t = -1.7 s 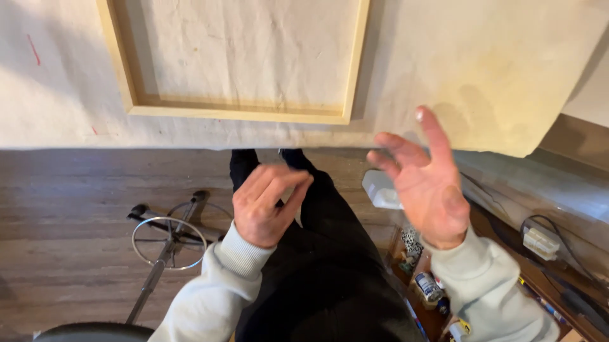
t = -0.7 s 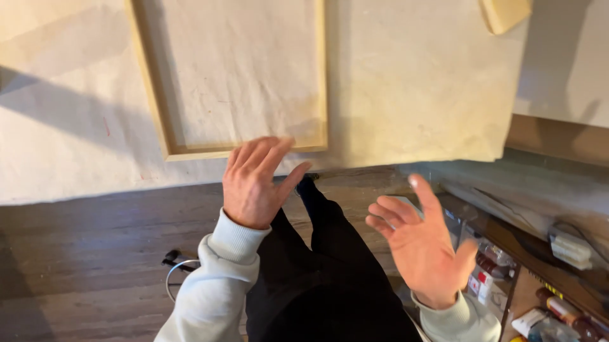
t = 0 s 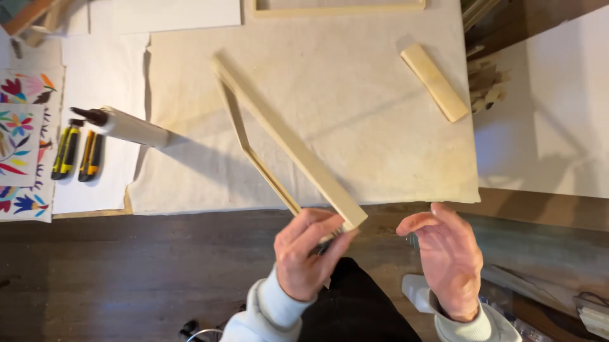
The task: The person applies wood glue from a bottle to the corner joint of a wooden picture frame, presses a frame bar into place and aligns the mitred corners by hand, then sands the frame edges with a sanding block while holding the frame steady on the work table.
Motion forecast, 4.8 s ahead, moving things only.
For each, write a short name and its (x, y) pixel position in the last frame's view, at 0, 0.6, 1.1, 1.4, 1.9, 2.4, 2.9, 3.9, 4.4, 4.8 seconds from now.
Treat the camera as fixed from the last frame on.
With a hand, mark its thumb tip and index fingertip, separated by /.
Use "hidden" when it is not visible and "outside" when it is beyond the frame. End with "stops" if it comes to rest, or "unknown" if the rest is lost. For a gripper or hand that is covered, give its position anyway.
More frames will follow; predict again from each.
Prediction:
light wooden picture frame: (281, 157) (194, 269) (176, 277) (176, 277) (177, 285) (179, 282) (175, 285) (172, 297) (165, 291) (176, 293)
left hand: (352, 229)/(346, 212) outside outside outside outside outside outside outside outside outside
right hand: (470, 276)/(436, 202) outside outside outside outside outside outside outside outside outside

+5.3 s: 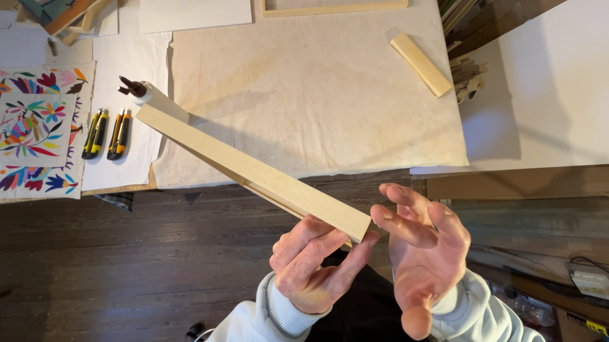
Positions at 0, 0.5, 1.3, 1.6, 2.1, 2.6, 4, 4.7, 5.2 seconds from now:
light wooden picture frame: (255, 179) (257, 179) (295, 173) (312, 172) (283, 149) (274, 189) (201, 208) (207, 206) (238, 189)
left hand: (372, 239)/(352, 224) (374, 239)/(353, 227) (374, 245)/(360, 230) (358, 213)/(344, 178) (306, 178)/(314, 118) (325, 185)/(333, 164) (341, 203)/(325, 162) (351, 218)/(337, 170) (356, 221)/(352, 195)
right hand: (424, 337)/(447, 206) (419, 341)/(452, 194) (389, 235)/(470, 134) (448, 212)/(452, 120) (516, 207)/(472, 159) (449, 262)/(428, 180) (513, 237)/(412, 148) (408, 310)/(353, 202) (456, 271)/(356, 196)

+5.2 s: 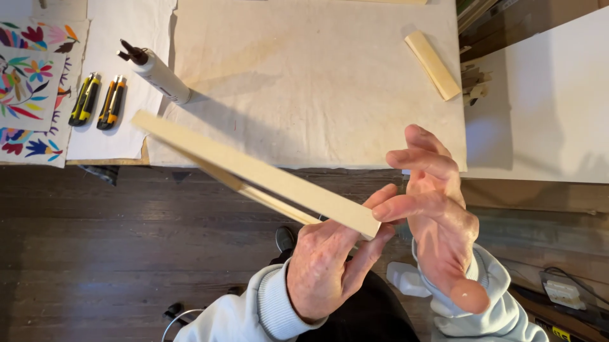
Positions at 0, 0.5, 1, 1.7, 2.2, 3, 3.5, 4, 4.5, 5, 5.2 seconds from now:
light wooden picture frame: (259, 182) (262, 182) (267, 185) (265, 185) (256, 175) (278, 186) (198, 187) (156, 278) (155, 337) (141, 319) (141, 311)
white glue bottle with brown nozzle: (161, 76) (161, 76) (161, 76) (161, 76) (161, 76) (161, 76) (161, 76) (161, 76) (194, 119) (171, 150) (186, 143)
left hand: (382, 234)/(385, 207) (379, 237)/(383, 200) (383, 242)/(385, 192) (382, 237)/(384, 208) (380, 210)/(382, 173) (333, 225)/(321, 164) (243, 212)/(247, 191) (167, 278)/(150, 281) (184, 277)/(155, 269) (186, 255)/(152, 242) (187, 247)/(154, 234)
right hand: (493, 305)/(384, 207) (481, 341)/(377, 245) outside/(376, 229) (462, 332)/(383, 214) (357, 230)/(415, 157) (362, 216)/(419, 162) (364, 237)/(341, 159) (220, 111)/(183, 139) (202, 103)/(175, 113) (172, 124)/(146, 102) (191, 125)/(172, 95)

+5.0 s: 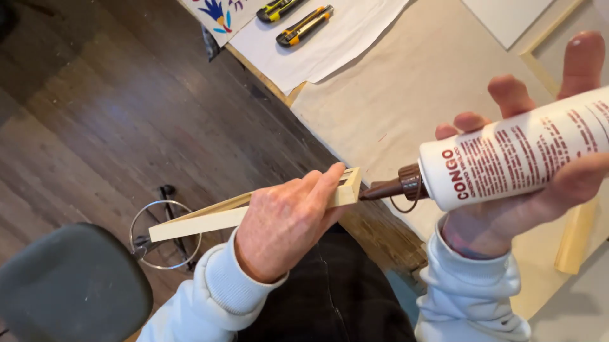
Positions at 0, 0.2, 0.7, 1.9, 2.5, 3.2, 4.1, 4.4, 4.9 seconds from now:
light wooden picture frame: (255, 209) (257, 198) (256, 191) (257, 189) (255, 189) (249, 191) (222, 219) (229, 209) (279, 203)
white glue bottle with brown nozzle: (519, 154) (518, 153) (519, 150) (518, 149) (517, 145) (532, 99) (398, 15) stops
left hand: (343, 206)/(341, 166) (350, 201)/(348, 158) (349, 195)/(351, 150) (351, 194)/(352, 149) (348, 194)/(351, 149) (344, 197)/(341, 155) (295, 224)/(288, 194) (295, 225)/(287, 209) (338, 262)/(317, 238)
right hand: (608, 163)/(570, 69) (592, 175)/(577, 89) (597, 170)/(546, 115) (585, 165)/(528, 124) (592, 177)/(543, 135) outside/(571, 40) (382, 30)/(367, 4) (334, 94)/(314, 74) (394, 262)/(351, 235)

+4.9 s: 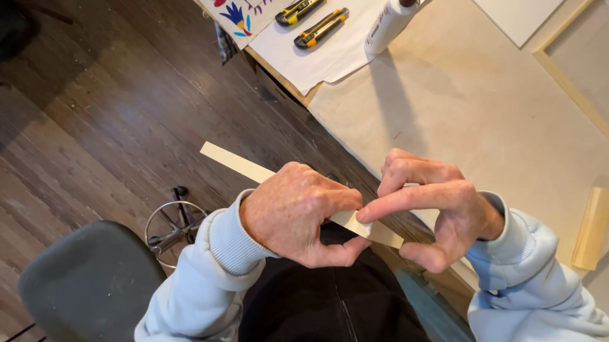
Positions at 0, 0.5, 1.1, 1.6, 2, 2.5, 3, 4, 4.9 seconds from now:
light wooden picture frame: (300, 195) (306, 193) (301, 194) (305, 193) (304, 187) (296, 188) (291, 198) (280, 199) (284, 198)
left hand: (358, 245)/(337, 226) (372, 254)/(348, 229) (377, 250)/(356, 223) (378, 244)/(355, 220) (378, 242)/(354, 219) (385, 226)/(366, 204) (385, 211)/(357, 199) (383, 212)/(350, 202) (384, 213)/(351, 204)
right hand: (409, 243)/(370, 218) (423, 302)/(401, 277) (389, 305)/(395, 217) (422, 304)/(432, 222) (405, 310)/(430, 241) (399, 315)/(466, 237) (416, 341)/(469, 256) (388, 319)/(433, 250) (453, 292)/(463, 189)

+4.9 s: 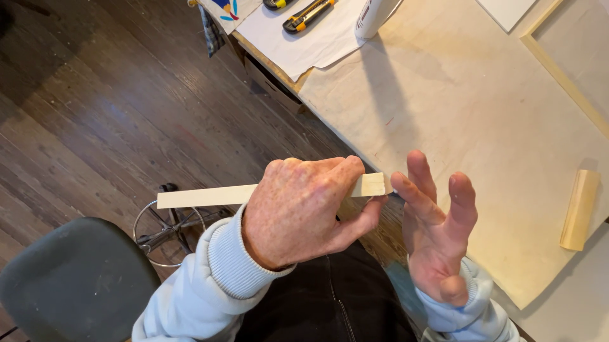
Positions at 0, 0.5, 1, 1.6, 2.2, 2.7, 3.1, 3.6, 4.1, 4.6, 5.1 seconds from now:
light wooden picture frame: (272, 193) (270, 193) (266, 195) (271, 194) (303, 177) (300, 182) (317, 125) (258, 162) (242, 159) stops
left hand: (377, 202)/(342, 194) (375, 205)/(339, 197) (372, 211)/(338, 201) (375, 219)/(340, 204) (379, 201)/(359, 185) (355, 175)/(344, 163) (300, 167)/(318, 155) (364, 197)/(351, 176) (363, 190)/(352, 173) (363, 187)/(358, 171) (365, 194)/(359, 172)
right hand: (452, 278)/(457, 172) (406, 292)/(438, 200) (459, 290)/(454, 152) (476, 304)/(458, 203) (420, 299)/(453, 195) (433, 297)/(478, 214) (452, 254)/(431, 156) (442, 328)/(445, 205) (414, 321)/(441, 224) (433, 292)/(425, 182) (468, 305)/(461, 182)

